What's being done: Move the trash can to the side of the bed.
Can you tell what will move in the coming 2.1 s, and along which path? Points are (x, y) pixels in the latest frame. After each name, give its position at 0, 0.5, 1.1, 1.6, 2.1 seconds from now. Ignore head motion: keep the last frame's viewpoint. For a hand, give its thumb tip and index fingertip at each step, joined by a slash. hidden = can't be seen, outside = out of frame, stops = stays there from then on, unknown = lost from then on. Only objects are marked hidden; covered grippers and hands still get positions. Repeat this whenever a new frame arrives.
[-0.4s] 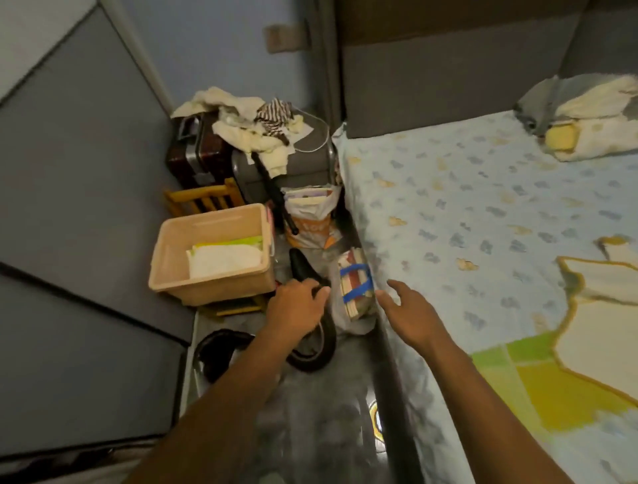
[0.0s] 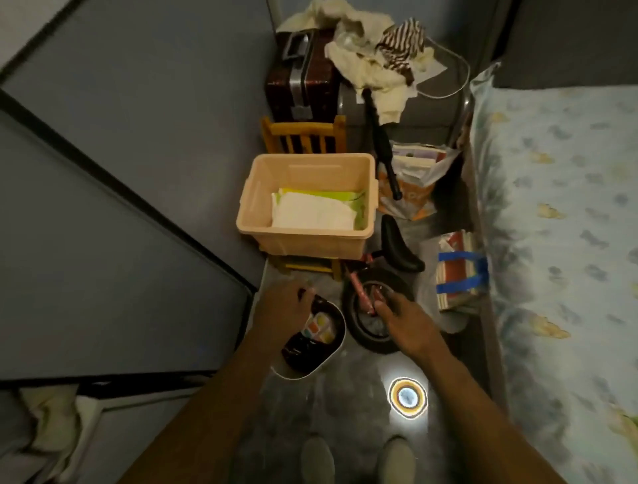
white trash can with black liner: (310, 337) (298, 327) (304, 330) (332, 356) (436, 463)
left hand: (310, 287)/(306, 294) (270, 327)/(264, 319) (277, 330)/(268, 301) (300, 350)/(298, 315) (399, 431)/(399, 391)
right hand: (375, 300)/(377, 294) (325, 323)/(334, 314) (338, 346)/(341, 312) (365, 377)/(377, 341) (464, 480)/(498, 458)

